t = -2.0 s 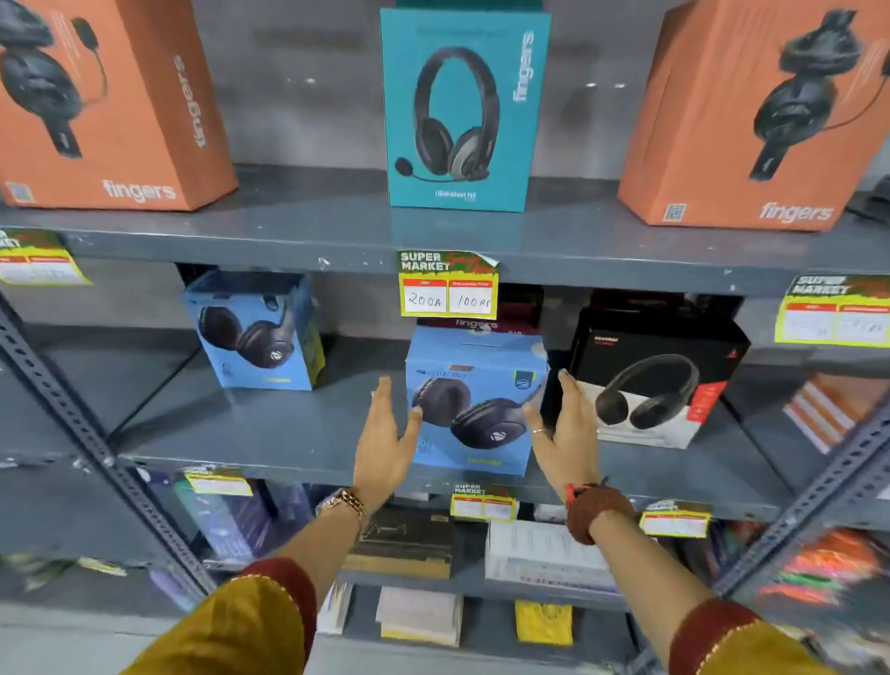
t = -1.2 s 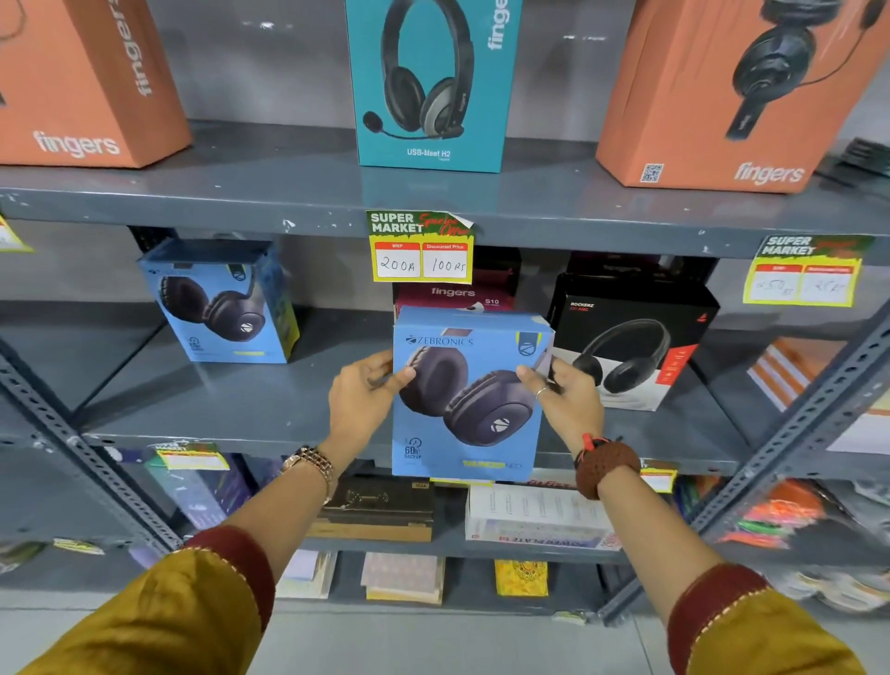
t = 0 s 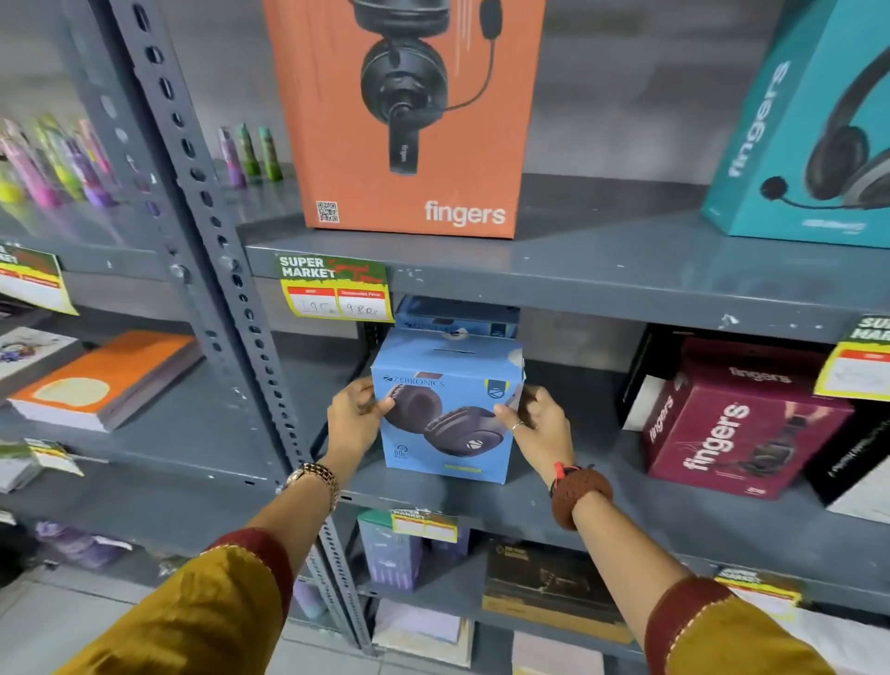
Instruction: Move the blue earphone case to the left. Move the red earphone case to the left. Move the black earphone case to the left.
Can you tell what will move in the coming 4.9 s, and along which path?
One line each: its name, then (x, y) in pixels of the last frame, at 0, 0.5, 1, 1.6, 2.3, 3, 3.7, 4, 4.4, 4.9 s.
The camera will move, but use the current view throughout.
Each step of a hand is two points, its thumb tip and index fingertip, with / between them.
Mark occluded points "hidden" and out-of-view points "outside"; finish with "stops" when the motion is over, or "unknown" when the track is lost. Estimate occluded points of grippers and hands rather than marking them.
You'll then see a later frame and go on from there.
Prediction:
maroon Fingers headset box: (741, 422) (741, 422) (741, 422) (749, 437) (741, 520) (604, 429) (586, 431) stops
black and white headphone box: (859, 466) (859, 466) (859, 466) (859, 466) (859, 466) (859, 466) (859, 466) (859, 466) (859, 445) outside
left hand: (391, 402)/(385, 385) (387, 418)/(375, 404) (545, 482)/(549, 473) (710, 446)/(681, 412) (626, 495)/(662, 450) (552, 480)/(552, 435) (624, 523)/(640, 502) (797, 526)/(810, 508) outside/(885, 434) outside
right hand: (497, 407)/(512, 390) (526, 437)/(541, 409) (763, 520)/(756, 502) (807, 447)/(808, 427) (825, 521)/(814, 473) (673, 473)/(666, 429) (839, 557)/(820, 514) outside outside outside

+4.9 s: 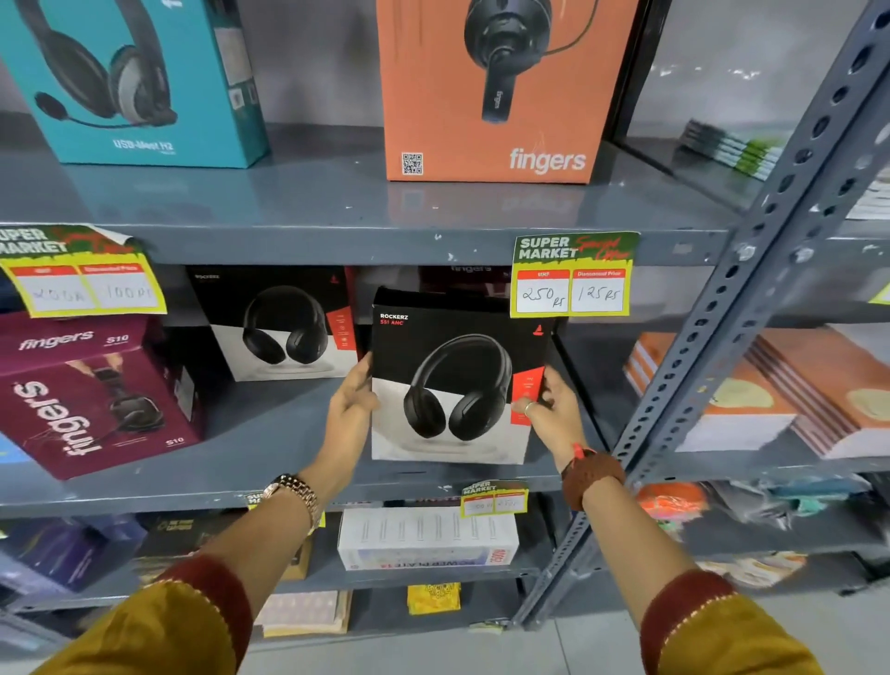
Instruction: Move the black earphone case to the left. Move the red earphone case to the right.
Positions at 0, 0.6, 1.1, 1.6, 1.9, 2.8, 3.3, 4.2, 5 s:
maroon Fingers headset box: (90, 395) (90, 395) (90, 395) (90, 395) (90, 395) (105, 474) (402, 449) (479, 381) (490, 381)
black and white headphone box: (456, 380) (371, 401) (269, 370) (262, 377) stops
left hand: (372, 406)/(373, 356) (274, 438)/(276, 383) (176, 409)/(181, 363) (134, 436)/(143, 393) outside outside (331, 492)/(318, 439) (436, 412)/(422, 374) (387, 438)/(377, 394)
right hand: (515, 408)/(525, 374) (426, 413)/(441, 379) (321, 396)/(340, 359) (308, 446)/(331, 433) (152, 469)/(189, 422) (154, 528)/(185, 437) (469, 495)/(477, 417) (545, 434)/(555, 371) (519, 473)/(530, 424)

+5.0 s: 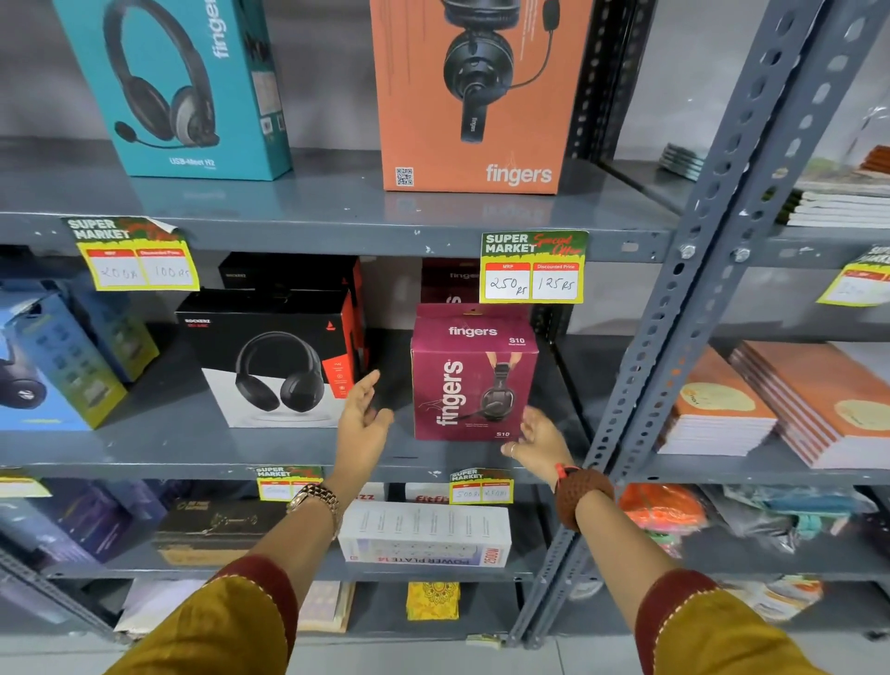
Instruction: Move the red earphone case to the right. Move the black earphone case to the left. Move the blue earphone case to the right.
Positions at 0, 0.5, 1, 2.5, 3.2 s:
blue Zebronics headphone box: (49, 366) (49, 366) (49, 366) (87, 371) (61, 370)
black and white headphone box: (275, 360) (275, 360) (262, 363) (231, 367) (231, 367)
left hand: (378, 416)/(372, 378) (185, 402)/(162, 376) (193, 381)/(200, 355) outside outside
right hand: (497, 456)/(512, 414) (334, 413)/(361, 365) (316, 408)/(350, 356) outside/(51, 347) outside

